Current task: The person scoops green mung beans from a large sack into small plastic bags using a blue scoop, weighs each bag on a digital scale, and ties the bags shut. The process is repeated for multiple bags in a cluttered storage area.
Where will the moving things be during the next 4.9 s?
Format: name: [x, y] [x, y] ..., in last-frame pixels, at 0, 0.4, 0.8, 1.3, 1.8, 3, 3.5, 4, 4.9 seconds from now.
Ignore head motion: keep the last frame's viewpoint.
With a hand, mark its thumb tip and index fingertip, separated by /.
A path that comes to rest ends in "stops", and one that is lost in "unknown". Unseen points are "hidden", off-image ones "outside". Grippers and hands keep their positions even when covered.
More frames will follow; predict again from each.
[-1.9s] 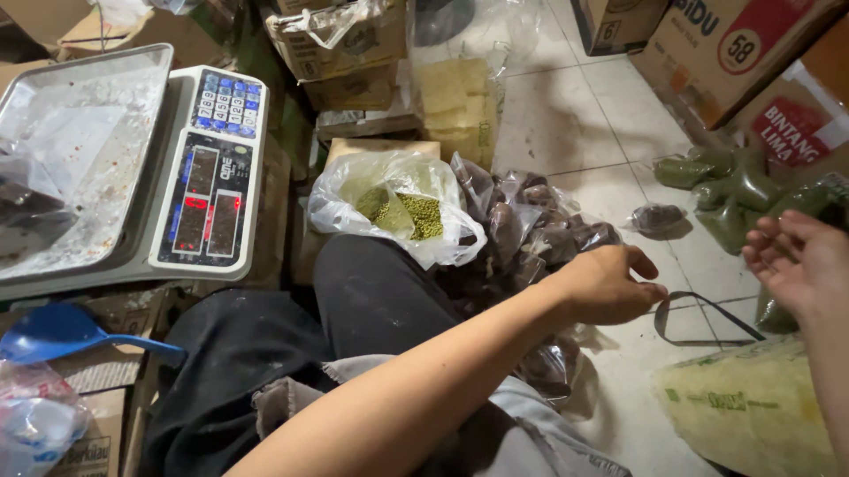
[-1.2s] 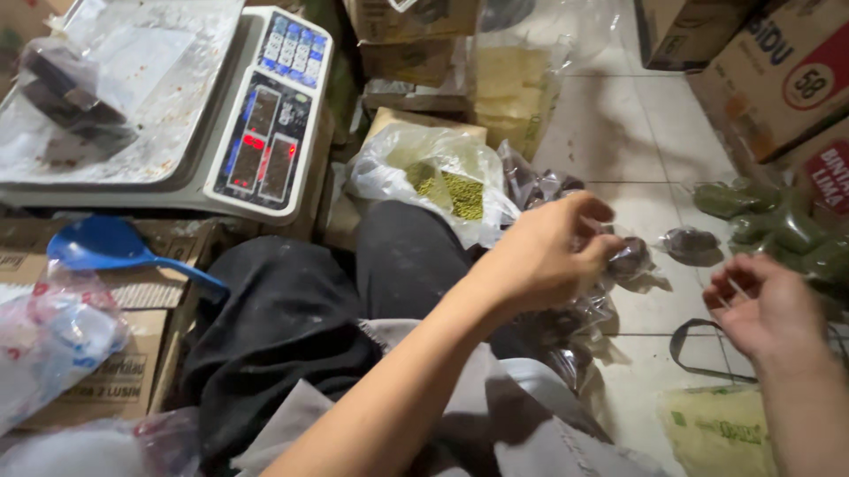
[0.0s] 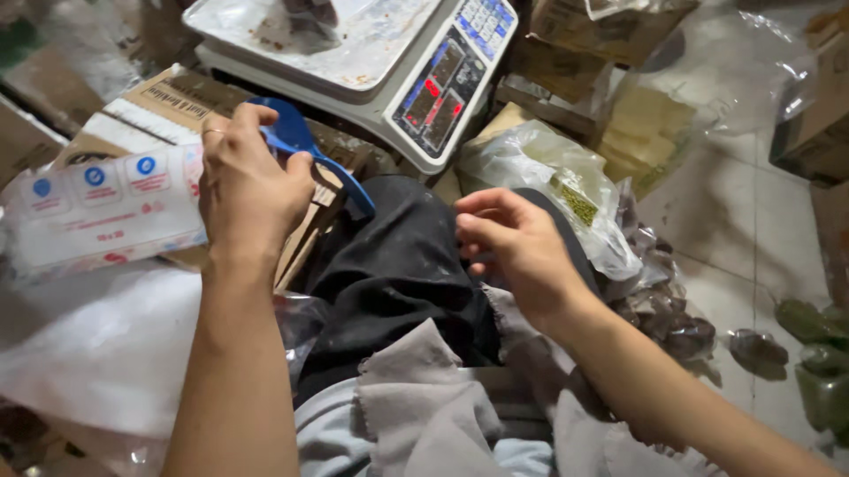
small clear plastic bag: hidden hidden hidden [275, 185] [467, 114] [656, 204] [665, 240] [676, 244] [562, 91]
printed pack of plastic bags: [126, 205] [143, 204] [156, 205] [143, 206] [177, 204] stops
left hand: [304, 155]/[266, 116] [239, 184]/[179, 165] [215, 187]/[177, 168] [212, 187]/[180, 169] [347, 136]/[343, 140] [676, 224]/[646, 228] [642, 224]/[637, 217] [646, 210]/[652, 216] [590, 115]/[588, 119]
right hand: [465, 222]/[463, 212] [291, 194]/[284, 179] [253, 188]/[261, 181] [290, 172]/[312, 170] [538, 80]/[545, 87] [670, 240]/[668, 222] [705, 256]/[688, 256] [731, 239]/[724, 238] [641, 168]/[635, 157]

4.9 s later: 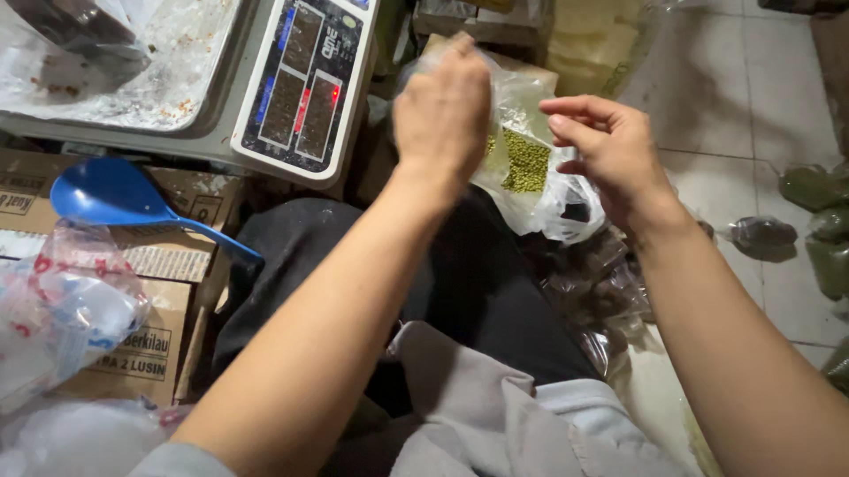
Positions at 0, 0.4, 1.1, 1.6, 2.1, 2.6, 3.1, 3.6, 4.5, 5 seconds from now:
small clear plastic bag: [431, 64] [402, 28] hidden hidden hidden hidden hidden [478, 68] [515, 93] [529, 102]
translucent plastic scoop: [494, 156] [494, 156] [508, 137] [520, 95] [502, 115] [486, 132] [502, 133] [579, 66] [687, 11] [700, 7]
large white plastic bag of mung beans: [524, 162] [524, 162] [511, 130] [531, 110] [532, 122] [518, 120] [528, 154] stops
left hand: [474, 84]/[473, 90] [454, 85]/[433, 9] [435, 105]/[421, 92] [414, 25]/[411, 38] [419, 52]/[428, 57] [409, 60]/[412, 70] [413, 65]/[414, 47] [460, 26]/[473, 48] [584, 73]/[553, 14] [593, 67]/[563, 4]
right hand: [553, 129]/[546, 115] [500, 148]/[514, 156] [512, 134]/[530, 139] [539, 103]/[621, 73] [490, 111]/[516, 73] [487, 141]/[497, 149] [544, 149]/[540, 132] [646, 58]/[618, 37] outside outside

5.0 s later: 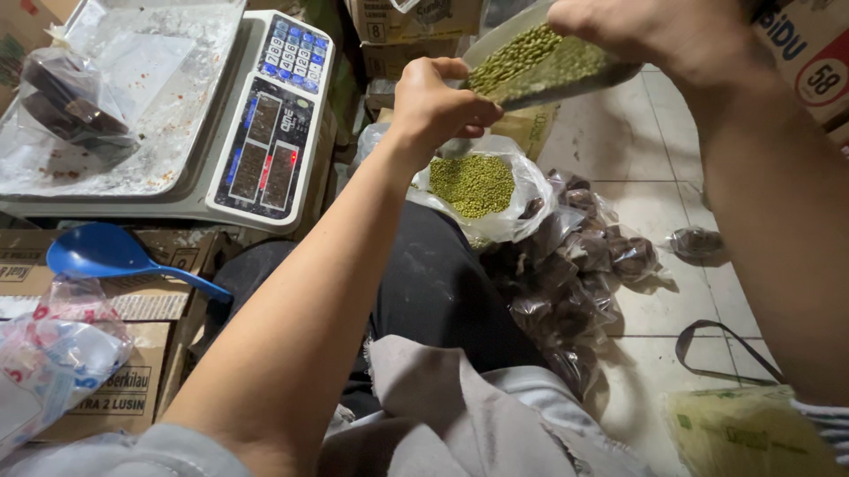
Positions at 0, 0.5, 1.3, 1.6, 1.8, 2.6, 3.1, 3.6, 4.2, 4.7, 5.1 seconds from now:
small clear plastic bag: [454, 143] [465, 155] [463, 161] [453, 161] [438, 157] [336, 122] [98, 83] [32, 129] [23, 136] [3, 130] [24, 118]
translucent plastic scoop: [547, 61] [554, 60] [548, 68] [528, 103] [517, 108] [423, 188] stops
left hand: [493, 110]/[466, 69] [498, 109]/[471, 73] [495, 123]/[465, 80] [478, 131]/[448, 88] [452, 118]/[427, 78] [300, 42]/[308, 6] outside outside outside outside outside
right hand: [568, 14]/[579, 12] [573, 18]/[580, 17] [574, 28]/[578, 29] [569, 68]/[573, 83] [556, 105]/[561, 100] [414, 143]/[392, 111] [87, 117]/[75, 54] [36, 148]/[12, 99] [85, 114]/[50, 66] [42, 76]/[37, 51] outside

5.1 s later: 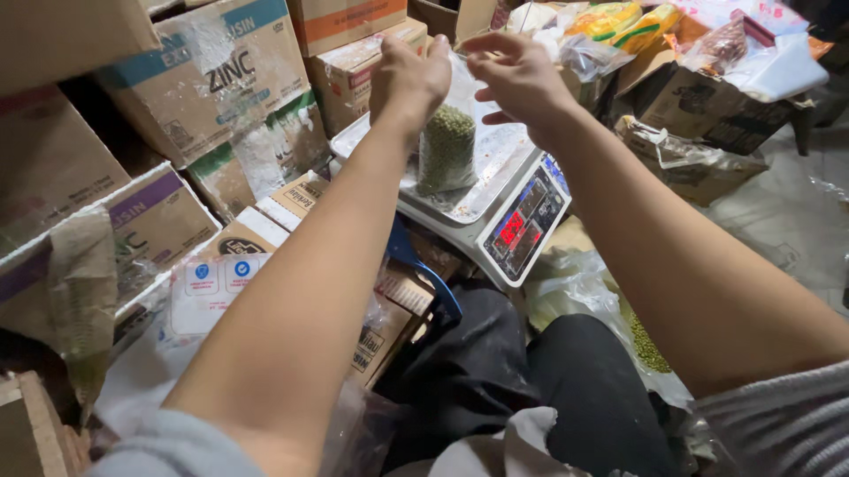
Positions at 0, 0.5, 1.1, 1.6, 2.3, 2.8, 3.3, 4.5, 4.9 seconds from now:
small clear plastic bag: [448, 139] [454, 151] [486, 234] [557, 331] [570, 346] [549, 333] [530, 322] [541, 354] [546, 357]
left hand: [442, 49]/[406, 57] [451, 78]/[451, 93] [494, 109]/[483, 113] [585, 271]/[571, 237] [586, 307]/[595, 296] [561, 318]/[558, 319] [557, 327]/[552, 288] [564, 323]/[565, 329] [552, 376]/[559, 367]
right hand: [472, 65]/[466, 57] [482, 99]/[486, 89] [663, 150]/[666, 103] [589, 284]/[558, 265] [610, 312]/[580, 331] [577, 339]/[537, 333] [580, 273]/[558, 300] [611, 344]/[607, 332] [614, 387]/[601, 386]

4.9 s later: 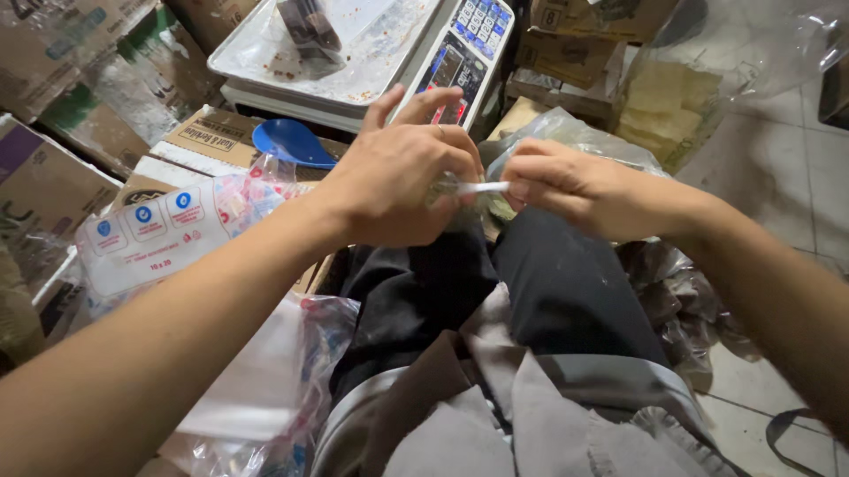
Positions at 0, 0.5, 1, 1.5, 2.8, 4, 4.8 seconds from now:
small clear plastic bag: [458, 196] [545, 161] [484, 176] [456, 176] hidden [450, 219] [461, 235]
left hand: [455, 204]/[462, 196] [467, 107]/[471, 111] [405, 153]/[416, 154] [425, 167]/[415, 181] [448, 166]/[452, 154] [428, 158]/[403, 143] [456, 164]/[445, 164]
right hand: [519, 197]/[512, 205] [500, 149]/[457, 139] [436, 190]/[421, 180] [433, 206]/[437, 211] [456, 172]/[456, 155] [455, 165]/[443, 161] [471, 178]/[470, 163]

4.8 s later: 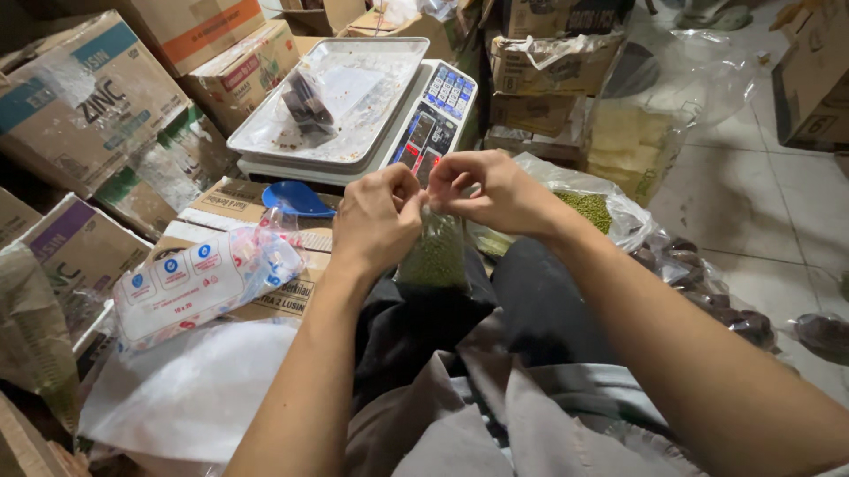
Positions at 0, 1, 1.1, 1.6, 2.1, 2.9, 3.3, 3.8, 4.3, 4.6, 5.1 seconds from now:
small clear plastic bag: [434, 252] [428, 255] [430, 255] [436, 252] [448, 243] [547, 206] [650, 232] [732, 386] hidden hidden hidden
left hand: [423, 193]/[415, 195] [428, 206]/[429, 181] [421, 204]/[423, 185] [418, 216]/[426, 200] [426, 214]/[435, 205] [547, 133]/[552, 139] [667, 167]/[661, 169] [791, 319]/[755, 290] [814, 359]/[791, 324] [788, 343]/[772, 313] [760, 324]/[743, 306]
right hand: [437, 204]/[436, 193] [432, 190]/[437, 188] [430, 189]/[434, 189] [426, 180]/[428, 201] [434, 179]/[437, 205] [533, 218]/[539, 168] [643, 235]/[647, 202] [761, 375]/[733, 361] outside outside outside

